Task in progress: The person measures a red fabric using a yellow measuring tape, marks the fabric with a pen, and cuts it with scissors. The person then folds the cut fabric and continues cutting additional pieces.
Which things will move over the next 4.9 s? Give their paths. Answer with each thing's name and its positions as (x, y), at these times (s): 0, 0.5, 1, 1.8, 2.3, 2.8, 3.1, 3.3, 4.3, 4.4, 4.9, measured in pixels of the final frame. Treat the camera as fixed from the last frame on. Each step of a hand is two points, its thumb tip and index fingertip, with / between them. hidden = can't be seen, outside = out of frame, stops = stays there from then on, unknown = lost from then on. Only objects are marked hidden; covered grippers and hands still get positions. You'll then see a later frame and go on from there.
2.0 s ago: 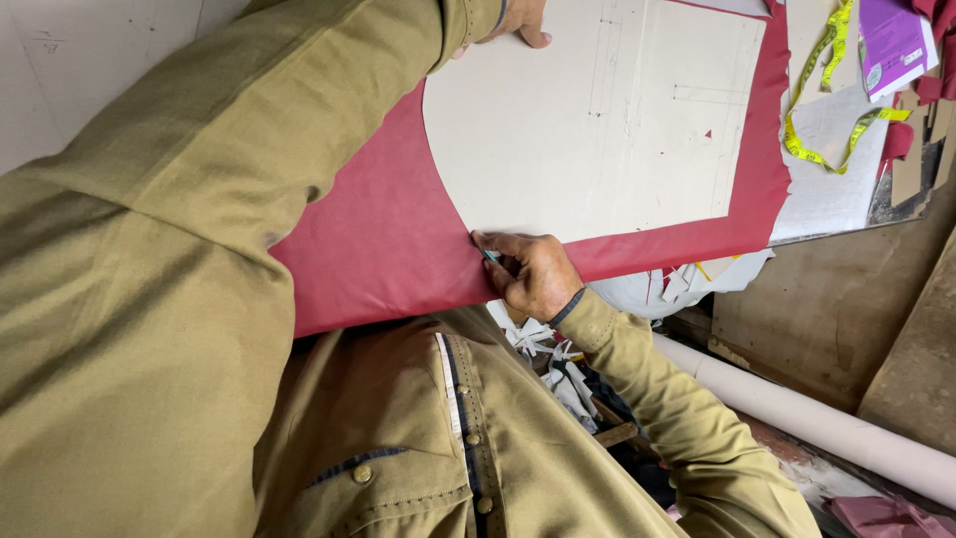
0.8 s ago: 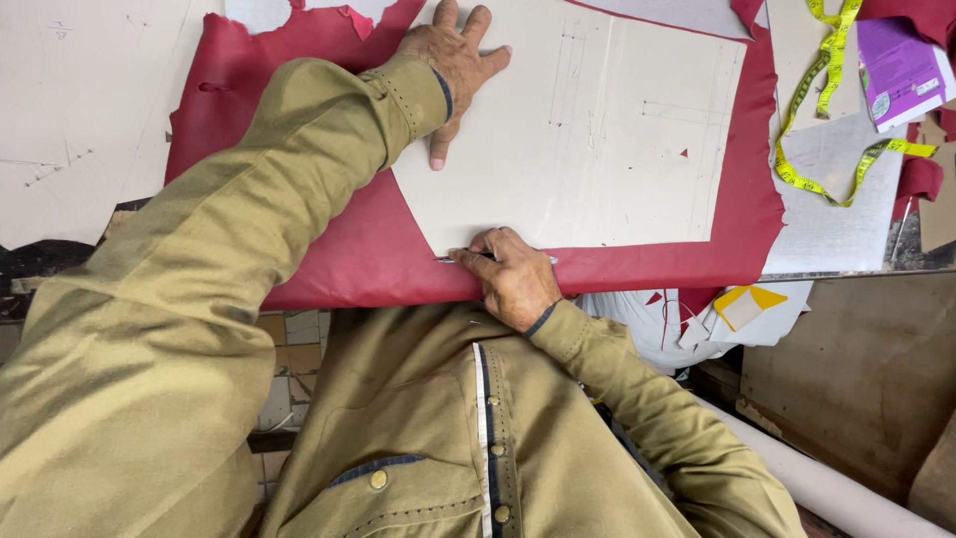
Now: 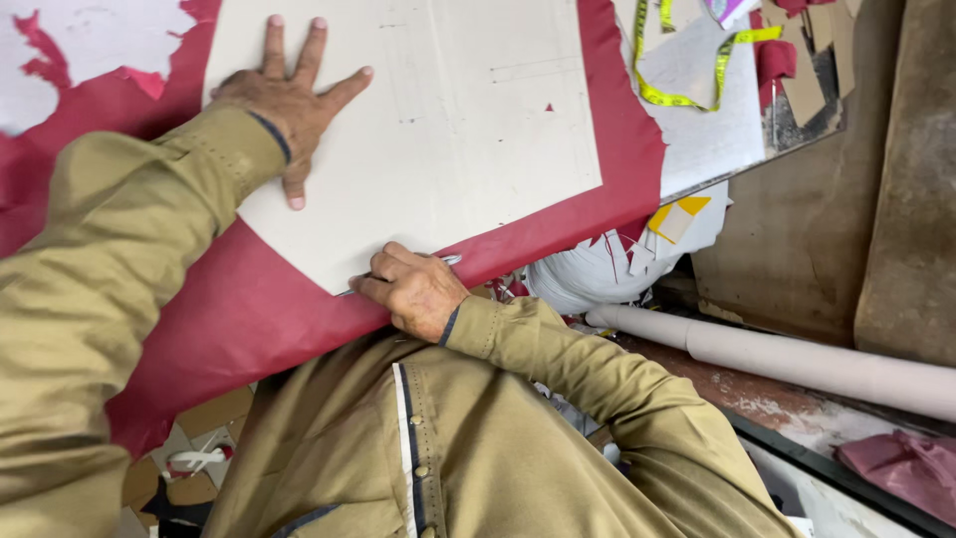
blue craft knife: (400, 276) (485, 244) (585, 205) (643, 184) (591, 213) (582, 214) (581, 215) (581, 214) (603, 200) stops
left hand: (296, 208)/(369, 69) (280, 215)/(350, 82) (259, 222)/(317, 100) (259, 224)/(313, 102) (272, 214)/(265, 51) (273, 207)/(269, 56) (280, 203)/(272, 53) (279, 205)/(272, 54) (461, 119)/(420, 2) (480, 106)/outside (494, 126)/outside
right hand: (394, 299)/(356, 278) (476, 267)/(442, 245) (578, 228)/(550, 205) (639, 203)/(614, 182) (570, 201)/(573, 170) (571, 201)/(574, 171) (573, 202)/(574, 169) (575, 203)/(577, 170) (592, 182)/(596, 156) stops

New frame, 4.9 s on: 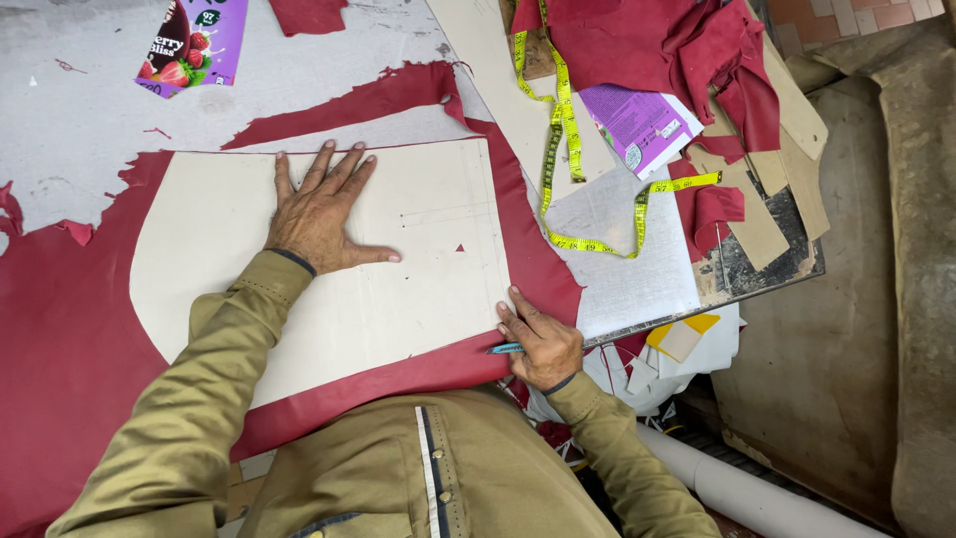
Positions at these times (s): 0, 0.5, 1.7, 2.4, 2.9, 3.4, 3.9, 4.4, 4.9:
blue craft knife: (508, 348) (506, 348) (528, 341) (545, 341) (526, 345) (526, 344) (526, 344) (567, 295) (492, 161)
left hand: (399, 270)/(369, 160) (403, 268)/(370, 162) (485, 262)/(482, 162) (484, 264)/(482, 163) (478, 263)/(477, 162) (478, 263)/(479, 163) (480, 263)/(479, 161) (478, 264)/(475, 158) (479, 263)/(469, 152)
right hand: (503, 325)/(501, 304) (504, 324)/(502, 302) (519, 322)/(527, 299) (537, 322)/(537, 304) (512, 328)/(515, 312) (510, 326)/(515, 312) (512, 325)/(517, 311) (534, 302)/(546, 275) (489, 176)/(494, 142)

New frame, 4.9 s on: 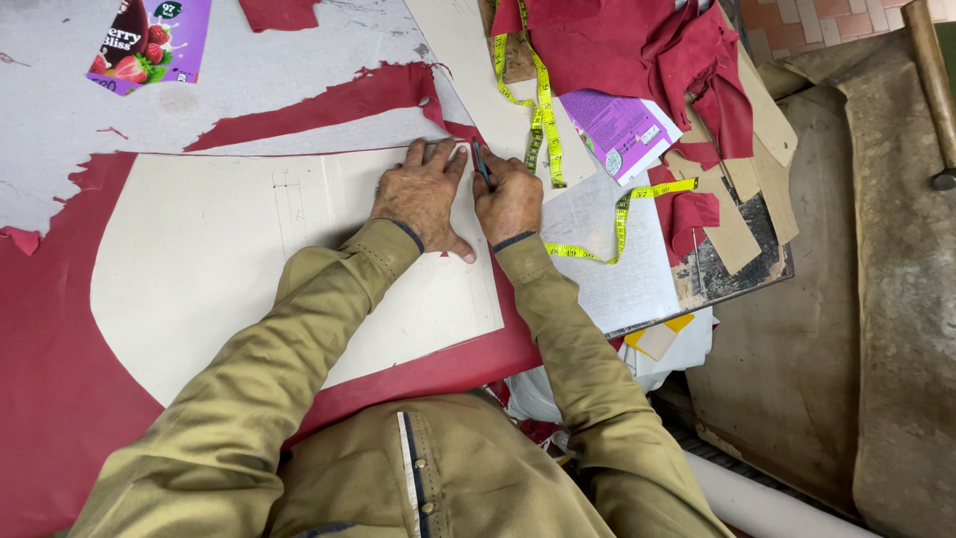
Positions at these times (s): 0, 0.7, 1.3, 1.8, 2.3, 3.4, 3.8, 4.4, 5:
blue craft knife: (480, 161) (483, 206) (506, 334) (533, 350) (527, 329) (489, 144) (487, 137) (517, 283) (487, 314)
cream cardboard pattern with purple printed back: (299, 269) (299, 269) (299, 269) (299, 269) (299, 269) (299, 269) (299, 269) (298, 265) (277, 273)
left hand: (467, 264)/(457, 152) (462, 267)/(458, 147) (465, 269)/(456, 149) (471, 283)/(469, 209) (474, 363)/(477, 316) (468, 240)/(462, 177) (468, 246)/(462, 176) (260, 298)/(232, 264) (160, 351)/(111, 306)
right hand: (476, 177)/(482, 141) (480, 207)/(479, 186) (503, 333)/(504, 309) (538, 364)/(524, 339) (533, 339)/(508, 330) (492, 151)/(468, 133) (494, 138)/(474, 129) (495, 266)/(489, 238) (467, 302)/(467, 273)

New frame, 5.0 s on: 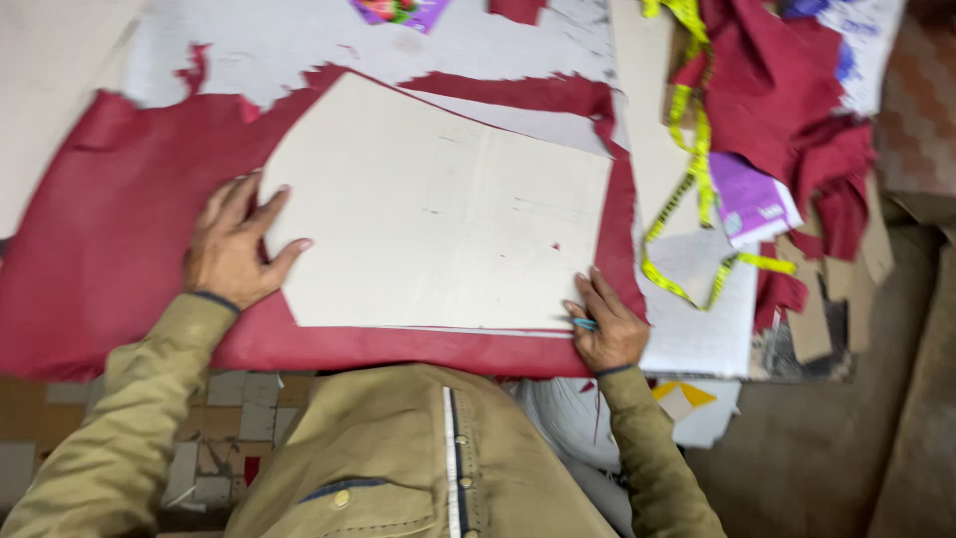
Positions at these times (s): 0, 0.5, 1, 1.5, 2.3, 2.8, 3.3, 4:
blue craft knife: (581, 321) (579, 324) (604, 320) stops
thin metal marking needle: hidden hidden hidden (787, 330) (572, 204) (549, 209) (545, 209) (549, 199)
left hand: (307, 246)/(286, 194) (303, 248)/(278, 202) (305, 252)/(286, 209) (308, 245)/(284, 200) (312, 248)/(288, 200) (326, 267)/(289, 199) stops
right hand: (569, 303)/(581, 278) (571, 305)/(583, 283) (715, 298)/(730, 273) (777, 336)/(792, 327) (565, 206)/(563, 196) (537, 209)/(540, 205) (532, 209)/(531, 207) (539, 199)/(541, 199)

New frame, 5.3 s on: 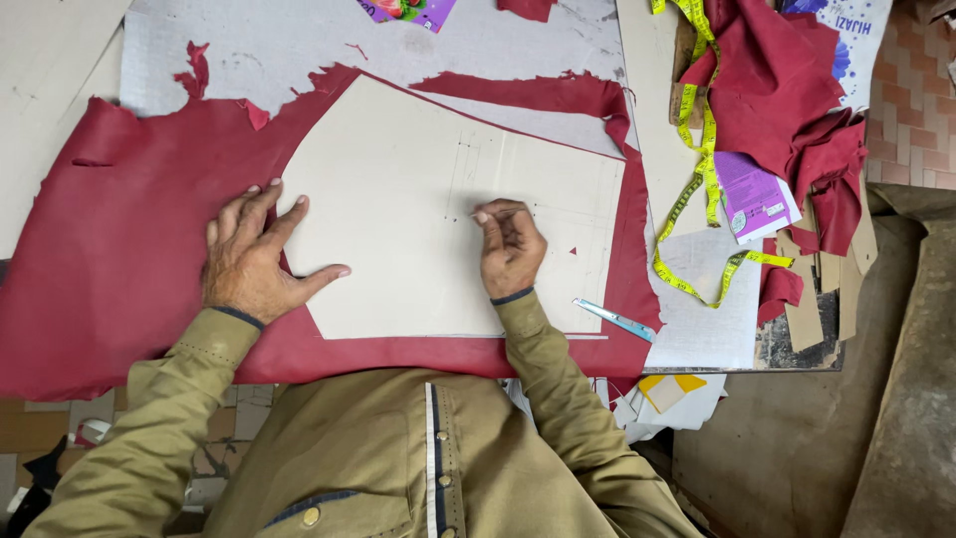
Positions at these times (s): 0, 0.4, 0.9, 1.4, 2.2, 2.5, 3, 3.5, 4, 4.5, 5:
thin metal marking needle: (497, 212) (480, 218) (477, 219) (474, 215) (470, 217) (470, 216) (497, 181) (496, 144) (495, 144) (489, 141) (488, 140)
right hand: (488, 214)/(489, 211) (469, 219)/(468, 219) (468, 219)/(465, 219) (462, 215)/(462, 214) (461, 218)/(456, 218) (460, 218)/(456, 217) (485, 186)/(486, 184) (483, 145)/(483, 145) (483, 146)/(483, 145) (474, 139)/(474, 139) (473, 141)/(473, 138)

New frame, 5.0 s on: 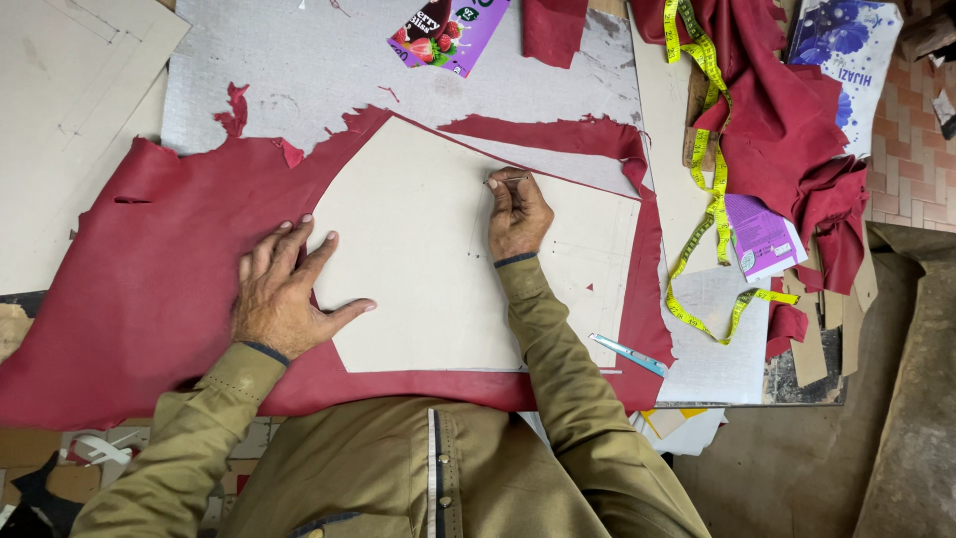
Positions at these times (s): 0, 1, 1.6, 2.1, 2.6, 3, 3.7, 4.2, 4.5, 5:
blue craft knife: (629, 354) (629, 354) (629, 354) (629, 354) (629, 354) (629, 354) (629, 354) (629, 354) (619, 352) (688, 331)
cream cardboard pattern with purple printed back: (472, 259) (472, 259) (465, 258) (368, 227) (225, 180) stops
large red leather sheet: (278, 206) (278, 206) (278, 206) (278, 206) (278, 206) (278, 206) (278, 206) (278, 206) (278, 206) (466, 289)
thin metal marking needle: (509, 179) (579, 244) (646, 313) (659, 325) (661, 326) (670, 321) (819, 357) (821, 340) (824, 359) (824, 359)
left hand: (368, 309)/(332, 237) (365, 308)/(329, 236) (338, 251)/(291, 194) unknown
right hand: (495, 179)/(495, 177) (565, 240)/(563, 235) (629, 309)/(627, 300) (643, 316)/(639, 306) (646, 315)/(641, 306) (653, 312)/(661, 297) (800, 342)/(809, 336) (821, 336)/(831, 337) (614, 361)/(629, 339) (647, 316)/(663, 301)

